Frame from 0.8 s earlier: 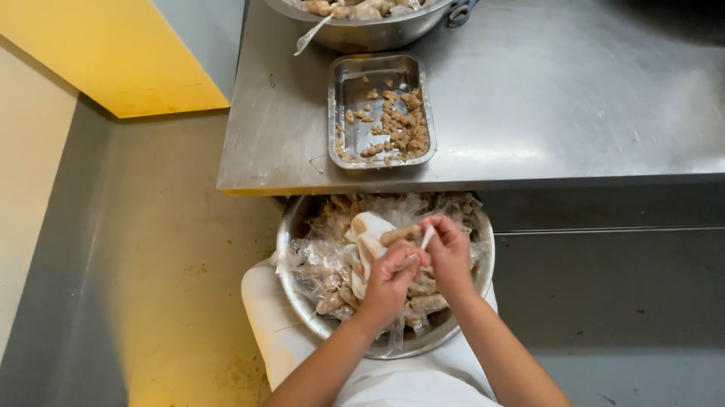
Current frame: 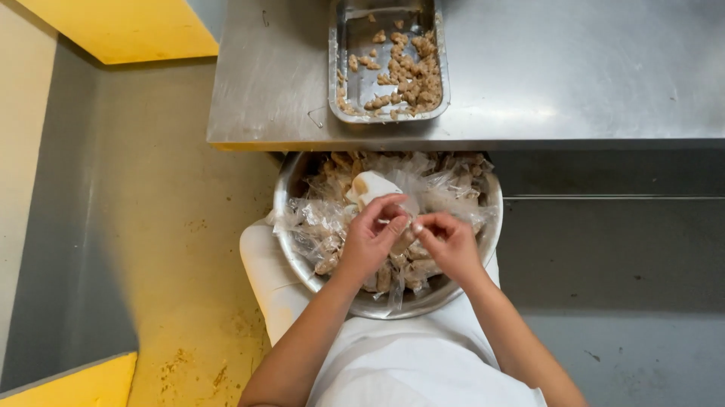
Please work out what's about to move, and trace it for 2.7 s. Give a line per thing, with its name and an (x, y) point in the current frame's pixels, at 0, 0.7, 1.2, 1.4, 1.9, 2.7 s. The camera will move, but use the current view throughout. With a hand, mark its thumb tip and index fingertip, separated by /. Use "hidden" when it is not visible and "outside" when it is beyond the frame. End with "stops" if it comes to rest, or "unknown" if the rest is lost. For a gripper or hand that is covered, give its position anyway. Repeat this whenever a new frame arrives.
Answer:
plastic-wrapped meat roll: (404, 235) (406, 237) (416, 240) (417, 238) (419, 250) hidden
stained white cloth: (374, 190) (374, 190) (374, 190) (374, 190) (392, 218) (363, 209)
left hand: (408, 220)/(406, 200) (400, 240)/(405, 234) (413, 244)/(414, 239) (413, 237)/(415, 234) (396, 229)/(395, 221) (420, 245)/(426, 209)
right hand: (414, 231)/(414, 223) (406, 237)/(412, 227) (416, 239)/(407, 230) (417, 235)/(410, 229) (416, 230)/(409, 229) (438, 190)/(428, 181)

